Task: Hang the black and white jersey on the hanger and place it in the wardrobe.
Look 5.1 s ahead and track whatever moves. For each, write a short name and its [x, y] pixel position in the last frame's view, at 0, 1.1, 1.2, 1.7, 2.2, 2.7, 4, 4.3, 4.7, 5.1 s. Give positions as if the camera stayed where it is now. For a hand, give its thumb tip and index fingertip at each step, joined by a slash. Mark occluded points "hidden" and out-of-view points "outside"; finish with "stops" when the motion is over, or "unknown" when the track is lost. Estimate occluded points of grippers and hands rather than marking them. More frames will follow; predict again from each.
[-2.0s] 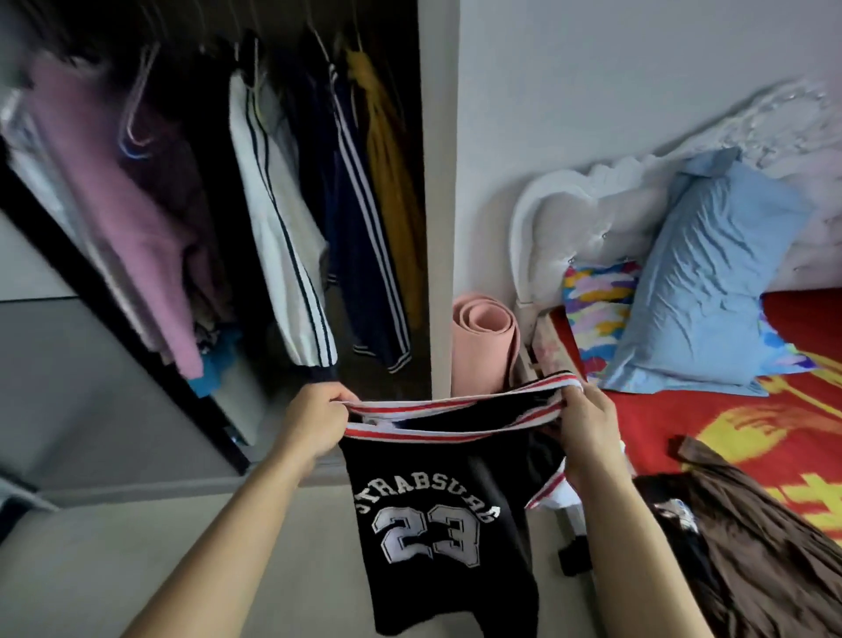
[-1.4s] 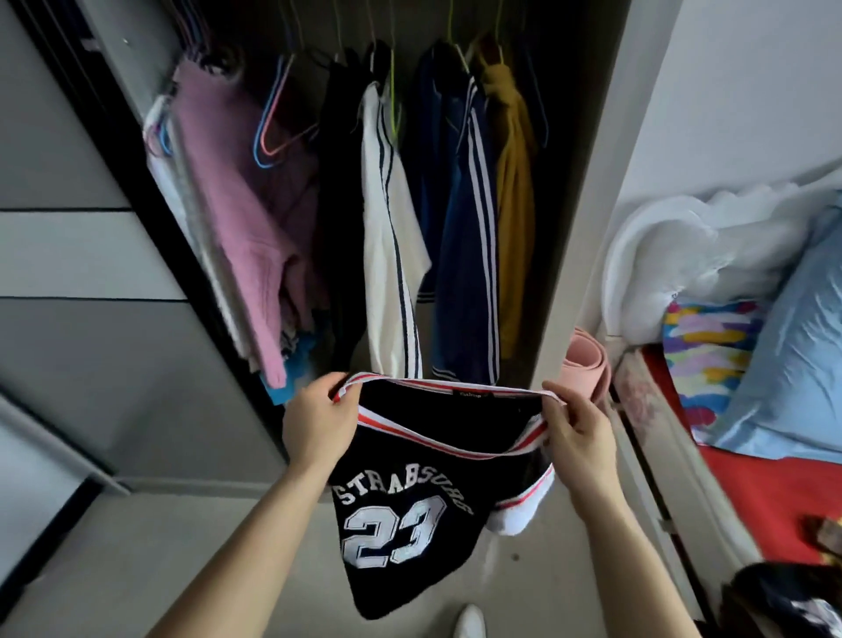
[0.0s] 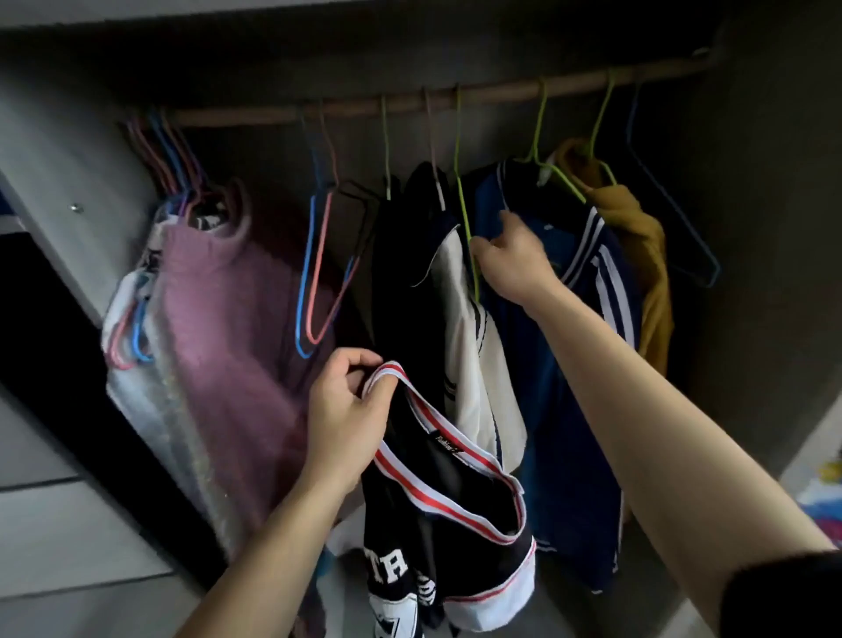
black and white number 23 jersey: [434, 526] [478, 572] [493, 578] [570, 604] [608, 606] [565, 582] [615, 613] [645, 621] [661, 593] [779, 628]
lime green hanger: [467, 230] [677, 483] [714, 504] [775, 609] [773, 557] [692, 521] [644, 480] [683, 464] [749, 441] [774, 407]
left hand: [392, 370]/[383, 362] [488, 425]/[480, 420] [504, 435]/[497, 432] [593, 461]/[598, 455] [585, 428]/[591, 427] [615, 431]/[603, 444] [556, 407]/[533, 422] [569, 395]/[552, 422] [575, 387]/[562, 409] [642, 408]/[649, 403]
right hand: [476, 236]/[498, 218] [642, 465]/[631, 447] [679, 490]/[655, 473] [689, 549]/[665, 561] [720, 505]/[697, 508] [683, 499]/[657, 499] [654, 466]/[642, 437] [681, 448]/[671, 454] [741, 423]/[727, 450] [766, 377]/[750, 405]

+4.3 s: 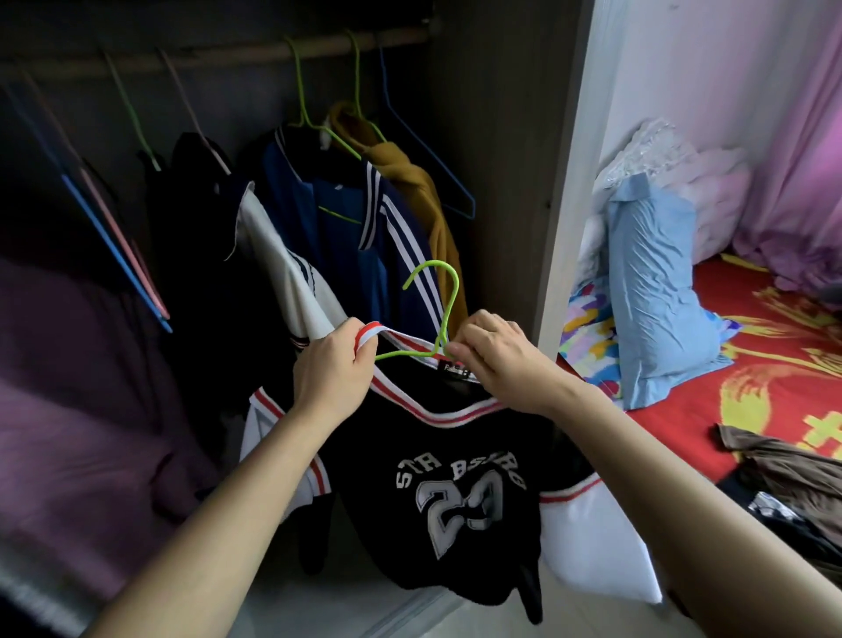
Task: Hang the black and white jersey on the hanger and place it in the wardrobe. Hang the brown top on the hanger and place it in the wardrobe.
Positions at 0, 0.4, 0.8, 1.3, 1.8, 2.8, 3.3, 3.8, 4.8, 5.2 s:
black and white number 23 jersey: [441, 480] [449, 459] [507, 447] [514, 455] [417, 422] [345, 319] [325, 307] [319, 321] stops
lime green hanger: [437, 354] [476, 325] [475, 294] [468, 282] [348, 224] [246, 138] [239, 149] [239, 149] hidden hidden
left hand: [367, 330]/[356, 356] [375, 323]/[368, 344] [417, 323]/[423, 318] [296, 283]/[278, 281] [238, 282]/[226, 296] [174, 102]/[147, 42] [199, 255]/[198, 221] [234, 413]/[230, 370] outside outside
right hand: [450, 347]/[452, 355] [483, 315]/[483, 339] [481, 276]/[482, 300] [471, 268]/[484, 301] [366, 220]/[372, 241] [251, 149]/[250, 133] [275, 216]/[285, 188] [357, 395]/[367, 349] outside outside

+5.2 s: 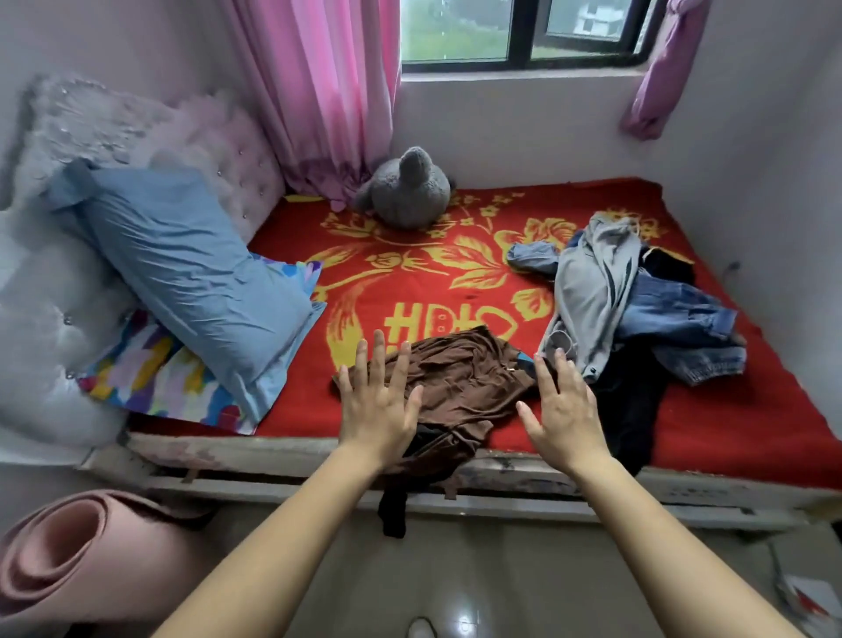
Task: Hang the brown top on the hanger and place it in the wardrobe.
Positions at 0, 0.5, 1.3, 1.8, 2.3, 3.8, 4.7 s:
brown long-sleeved top: [447, 388] [447, 388] [447, 388] [437, 403] [445, 331] outside hidden
left hand: [417, 388]/[400, 342] [462, 330]/[452, 303] [492, 357]/[500, 340] [451, 371]/[458, 364] [439, 251]/[440, 255] outside unknown
right hand: [518, 402]/[542, 354] [538, 352]/[557, 331] [509, 385]/[520, 382] [503, 386]/[502, 379] [482, 274]/[478, 267] outside unknown

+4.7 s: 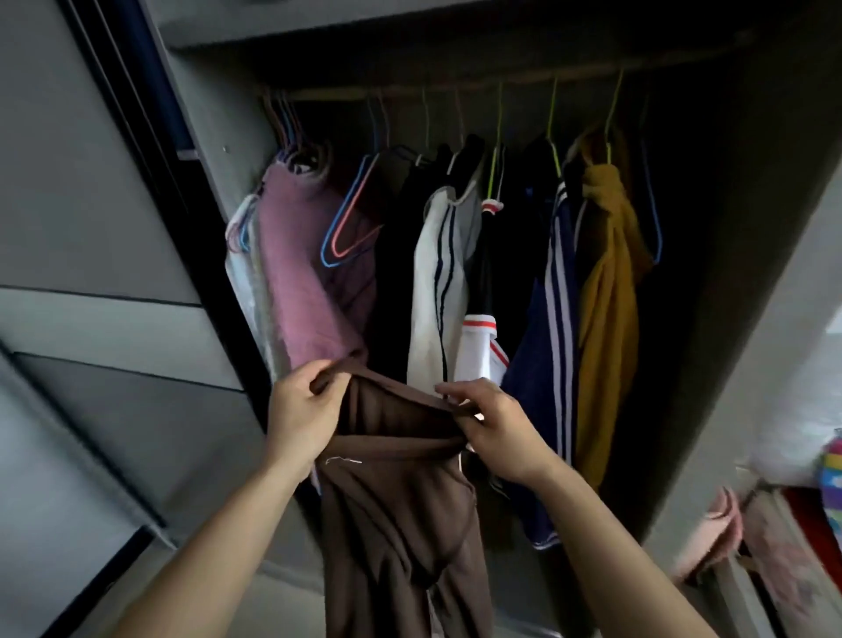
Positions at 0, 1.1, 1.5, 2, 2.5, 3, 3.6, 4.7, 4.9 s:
brown long-sleeved top: [401, 513] [300, 367] [319, 371] [366, 404] [405, 441] [379, 439] [361, 409] [388, 444] [383, 444]
pink hanger: [368, 191] [333, 176] [349, 171] [381, 252] [432, 347] [451, 390] [398, 386] [382, 404] [371, 422]
left hand: [346, 371]/[353, 368] [302, 279]/[302, 277] [324, 284]/[323, 279] [380, 293]/[392, 302] [426, 340]/[432, 350] [397, 326]/[389, 334] [383, 313]/[374, 318] [402, 338]/[397, 342] [404, 346]/[398, 351]
right hand: [467, 419]/[439, 390] [340, 218]/[346, 224] [368, 217]/[372, 209] [401, 363]/[392, 361] [444, 358]/[478, 344] [477, 386]/[482, 368] [425, 378]/[432, 374] [418, 398]/[419, 393] [407, 412]/[409, 404]

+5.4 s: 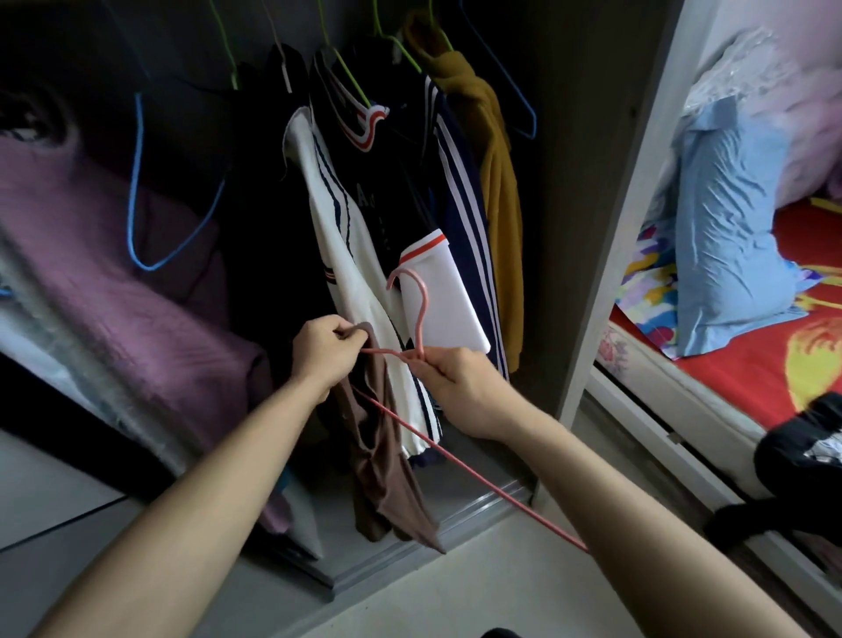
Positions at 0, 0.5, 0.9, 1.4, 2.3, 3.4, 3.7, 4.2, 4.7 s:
brown long-sleeved top: [378, 454] [386, 414] [366, 380] [364, 368] [372, 367] [347, 347] [352, 358] [393, 356] [394, 357]
pink hanger: [418, 381] [423, 346] [425, 312] [422, 280] [379, 233] [275, 214] [295, 229] [343, 219] [385, 228]
left hand: [362, 333]/[359, 343] [326, 277]/[326, 278] [373, 245]/[374, 244] [354, 241]/[362, 239] [372, 218]/[351, 251] [229, 237]/[234, 255] [248, 234]/[258, 250] [309, 232]/[299, 253] [316, 233]/[322, 255]
right hand: [409, 359]/[417, 387] [429, 315]/[418, 334] [428, 272]/[410, 289] [426, 234]/[423, 260] [382, 350]/[398, 318] [484, 269]/[479, 252] [475, 280]/[475, 282] [446, 207]/[429, 204] [415, 217]/[411, 222]

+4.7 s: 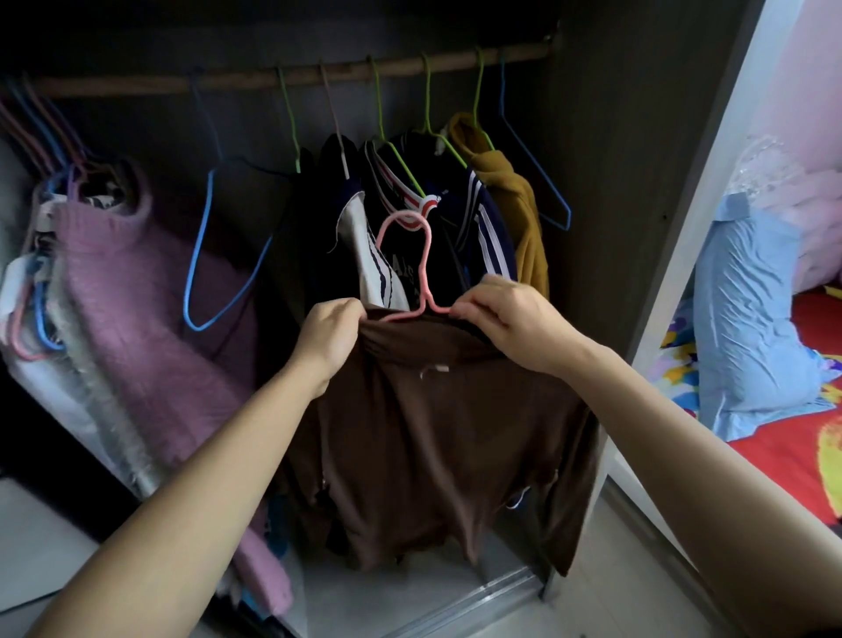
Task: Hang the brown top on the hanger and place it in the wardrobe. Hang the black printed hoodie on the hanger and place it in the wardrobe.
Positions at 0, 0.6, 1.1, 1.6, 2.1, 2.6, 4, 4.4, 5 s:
brown long-sleeved top: [428, 441] [422, 443] [396, 428] [355, 386] [293, 302] [296, 331] hidden hidden hidden
pink hanger: [428, 310] [426, 322] [362, 282] [292, 219] [245, 116] [256, 160] hidden hidden hidden
left hand: [360, 311]/[363, 330] [323, 306]/[328, 322] [298, 297]/[304, 288] [208, 252]/[194, 220] [187, 249]/[165, 189] [203, 267]/[186, 207] outside outside outside
right hand: [458, 305]/[453, 307] [450, 318]/[455, 326] [385, 278]/[393, 301] [302, 219]/[307, 230] [251, 122]/[247, 140] [266, 185]/[274, 185] outside outside outside

